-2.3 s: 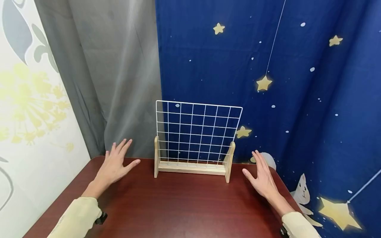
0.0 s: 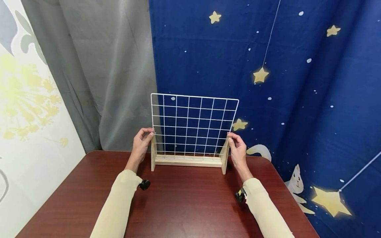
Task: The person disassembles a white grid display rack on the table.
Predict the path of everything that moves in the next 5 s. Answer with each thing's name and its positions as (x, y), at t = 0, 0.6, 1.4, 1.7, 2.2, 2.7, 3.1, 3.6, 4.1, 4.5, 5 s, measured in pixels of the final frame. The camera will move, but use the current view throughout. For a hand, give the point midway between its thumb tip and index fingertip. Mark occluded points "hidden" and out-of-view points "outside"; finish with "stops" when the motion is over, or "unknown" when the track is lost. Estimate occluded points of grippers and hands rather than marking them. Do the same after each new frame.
wooden rack base: (189, 161) (188, 162) (186, 166) stops
left hand: (149, 132) (147, 134) (144, 140) stops
right hand: (226, 137) (226, 137) (225, 140) (225, 141) (225, 141) (208, 139) (187, 136) (179, 131) (178, 127) stops

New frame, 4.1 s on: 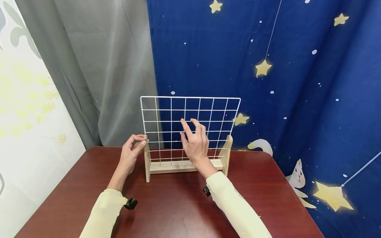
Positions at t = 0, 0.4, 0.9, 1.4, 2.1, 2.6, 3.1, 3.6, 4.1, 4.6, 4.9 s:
white wire grid panel: (190, 132) (190, 130) (190, 131) (190, 131) (191, 129) (192, 123) (192, 117) (193, 112) (195, 103) (195, 98) (199, 94)
right hand: (177, 125) (179, 124) (179, 124) (179, 124) (180, 122) (181, 116) (180, 110) (182, 104) (185, 94) (182, 87) (187, 84)

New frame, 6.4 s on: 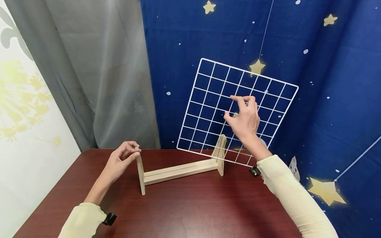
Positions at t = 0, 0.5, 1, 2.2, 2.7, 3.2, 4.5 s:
white wire grid panel: (235, 114) (233, 129) (237, 136) (236, 152) (234, 158) (229, 164) (217, 176)
wooden rack base: (182, 171) (179, 173) (176, 175) (170, 183) (171, 184) (165, 181) (158, 175)
left hand: (132, 156) (130, 164) (128, 172) (132, 203) (141, 213) (144, 215) (144, 203)
right hand: (226, 104) (228, 115) (231, 122) (226, 139) (223, 146) (217, 153) (205, 166)

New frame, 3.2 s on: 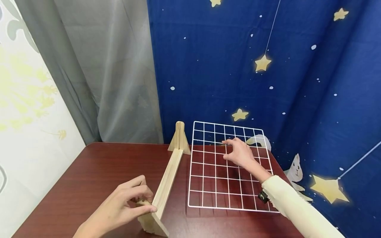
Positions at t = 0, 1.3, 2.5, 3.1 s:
white wire grid panel: (232, 161) (220, 172) (214, 175) (213, 177)
wooden rack base: (170, 177) (163, 170) stops
left hand: (149, 209) (149, 197) (144, 194) (144, 195)
right hand: (220, 150) (208, 162) (203, 165) (203, 167)

